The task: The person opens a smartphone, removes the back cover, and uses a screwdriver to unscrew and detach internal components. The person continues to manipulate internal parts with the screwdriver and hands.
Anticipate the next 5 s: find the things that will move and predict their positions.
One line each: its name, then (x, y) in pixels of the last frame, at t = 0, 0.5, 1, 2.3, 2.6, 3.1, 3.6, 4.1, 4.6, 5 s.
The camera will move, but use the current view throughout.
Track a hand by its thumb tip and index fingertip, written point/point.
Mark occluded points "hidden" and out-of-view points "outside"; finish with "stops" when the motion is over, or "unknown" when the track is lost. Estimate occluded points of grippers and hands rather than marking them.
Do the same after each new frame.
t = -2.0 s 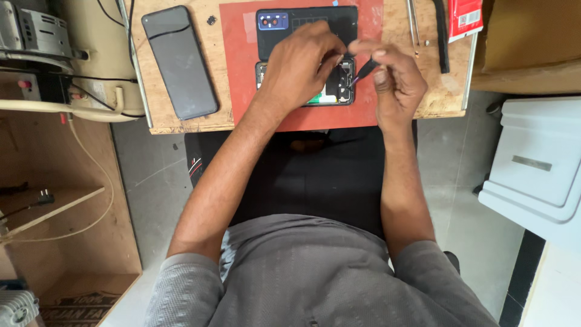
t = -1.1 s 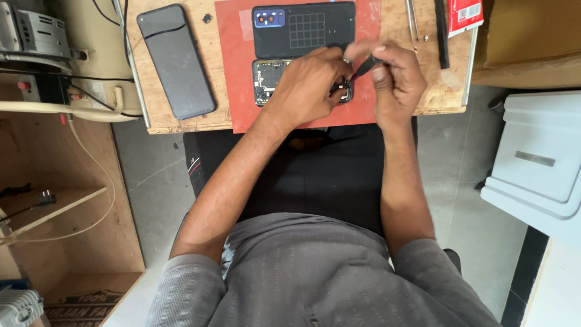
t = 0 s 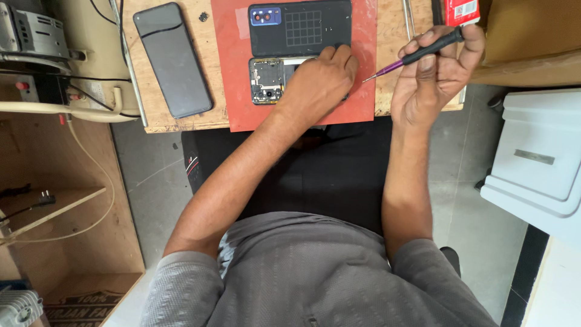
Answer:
black and purple precision screwdriver: (411, 57) (377, 58) (373, 57) (361, 58) (360, 57) (362, 54) (360, 57) (359, 56) (367, 53) (366, 58)
left hand: (340, 75)/(340, 68) (309, 27)/(322, 12) (313, 21)/(326, 5) (328, 51)/(331, 40) (332, 67)/(334, 58) (333, 76)/(340, 68) (331, 77)/(340, 62) (331, 77)/(338, 65) (344, 75)/(339, 64) (342, 71)/(337, 63)
right hand: (423, 57)/(466, 26) (381, 56)/(409, 35) (375, 60)/(400, 40) (367, 56)/(375, 40) (365, 54)/(374, 37) (352, 59)/(374, 34) (361, 65)/(374, 39) (354, 62)/(370, 39) (361, 57)/(382, 37) (363, 55)/(384, 38)

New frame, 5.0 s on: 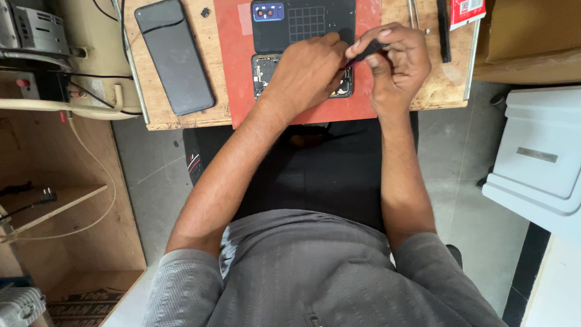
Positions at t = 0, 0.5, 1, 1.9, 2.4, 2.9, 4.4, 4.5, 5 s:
black and purple precision screwdriver: (365, 54) (390, 51) (368, 56) (356, 68) (351, 63) (342, 56) (346, 62) (351, 59) (391, 60)
left hand: (340, 67)/(336, 59) (335, 63)/(334, 59) (327, 46)/(325, 45) (332, 6)/(329, 4) (306, 12)/(312, 5) (325, 73)/(328, 64) (336, 77)/(334, 61) (337, 77)/(333, 63) (326, 92)/(333, 66)
right hand: (362, 51)/(382, 33) (381, 54)/(424, 26) (358, 59)/(388, 34) (348, 65)/(369, 51) (349, 64)/(363, 43) (331, 60)/(350, 35) (348, 69)/(354, 49) (344, 67)/(359, 45) (375, 62)/(414, 35)

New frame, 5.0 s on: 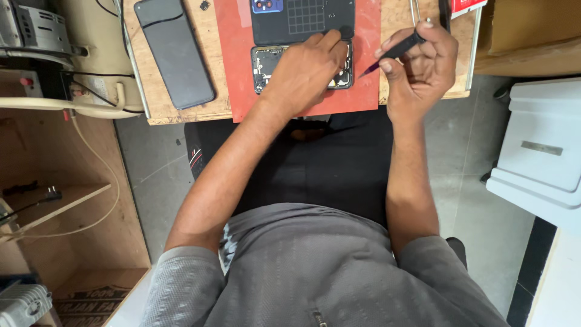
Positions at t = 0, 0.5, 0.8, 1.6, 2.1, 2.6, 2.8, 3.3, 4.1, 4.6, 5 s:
black and purple precision screwdriver: (393, 53) (374, 64) (357, 83) (360, 68) (359, 74) (362, 71) (358, 70) (360, 75) (406, 58) (373, 63) (366, 70)
left hand: (327, 87)/(334, 61) (331, 63)/(332, 57) (327, 58)/(328, 51) (323, 14)/(330, 5) (336, 92)/(337, 75) (340, 90)/(339, 77) (342, 88)/(340, 78) (346, 85)/(336, 78) (336, 87)/(342, 76) (321, 22)/(318, 13) (323, 13)/(319, 12)
right hand: (377, 55)/(416, 26) (365, 66)/(395, 37) (337, 86)/(370, 70) (361, 76)/(371, 54) (364, 71)/(368, 54) (354, 77)/(369, 54) (364, 74)/(371, 51) (362, 78)/(367, 64) (398, 57)/(443, 32) (366, 67)/(397, 43) (353, 76)/(382, 52)

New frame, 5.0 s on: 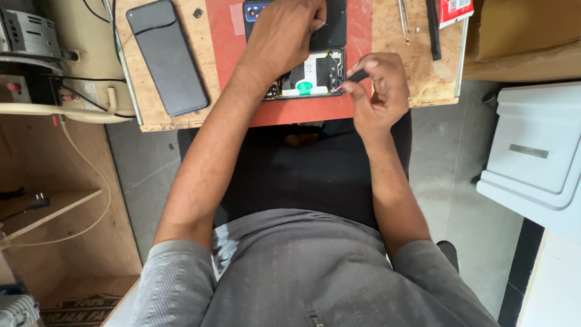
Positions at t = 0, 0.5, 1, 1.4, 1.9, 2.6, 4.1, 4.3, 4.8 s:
black and purple precision screwdriver: (355, 78) (346, 84) (339, 86) (337, 79) (341, 82) (344, 80) (394, 59) (397, 61) (403, 60)
left hand: (313, 23)/(309, 22) (309, 20)/(308, 18) (321, 18)/(311, 11) (313, 21)/(308, 15) (315, 89)/(314, 83) (324, 98)/(321, 88) (303, 46)/(310, 40) (293, 22)/(303, 13) (285, 81)/(277, 51)
right hand: (342, 84)/(370, 61) (328, 91)/(354, 72) (336, 83)/(340, 77) (329, 76)/(336, 61) (338, 91)/(349, 67) (342, 84)/(355, 63) (407, 54)/(430, 28) (411, 52)/(433, 26) (419, 54)/(442, 28)

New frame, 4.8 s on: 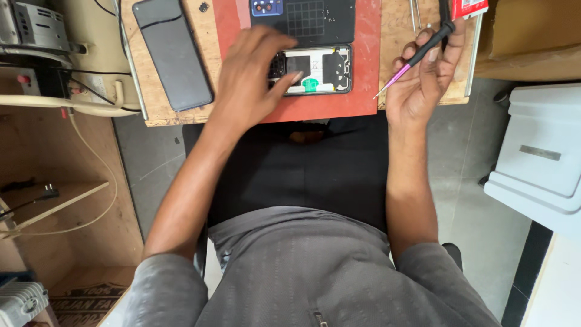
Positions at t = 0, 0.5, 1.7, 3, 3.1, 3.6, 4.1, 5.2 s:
black and purple precision screwdriver: (416, 58) (415, 59) (328, 27) (324, 35) (321, 36) (315, 40) (309, 38) (315, 23)
opened smartphone with exposed internals: (301, 71) (302, 73) (321, 74) (308, 72) stops
left hand: (295, 76)/(288, 45) (264, 107)/(249, 51) (293, 110)/(277, 51) (297, 106)/(279, 47) (297, 106)/(278, 46) (296, 106)/(278, 47) (296, 102)/(278, 45) (289, 67)/(289, 43)
right hand: (433, 52)/(458, 26) (433, 51)/(460, 25) (322, 21)/outside (307, 38)/(332, 15) (305, 38)/(328, 19) (313, 43)/(322, 22) (308, 49)/(313, 28) (303, 26)/outside

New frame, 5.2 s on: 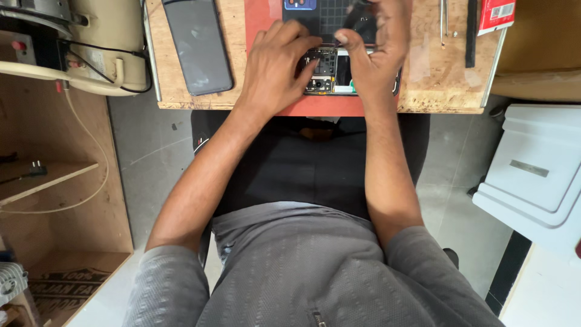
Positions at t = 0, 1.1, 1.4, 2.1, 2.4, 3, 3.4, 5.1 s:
black and purple precision screwdriver: (352, 24) (354, 44) (346, 47) (331, 61) (340, 54) (340, 50) (346, 47) (347, 29)
left hand: (314, 65)/(319, 41) (319, 49)/(324, 40) (316, 50)/(326, 34) (318, 23)/(314, 19) (317, 65)/(315, 54) (322, 69)/(321, 57) (327, 69)/(322, 58) unknown
right hand: (340, 26)/outside (340, 47)/(359, 13) (331, 49)/(349, 17) (331, 67)/(328, 50) (348, 56)/(344, 34) (341, 50)/(342, 26) (334, 52)/(347, 22) (339, 31)/(358, 7)

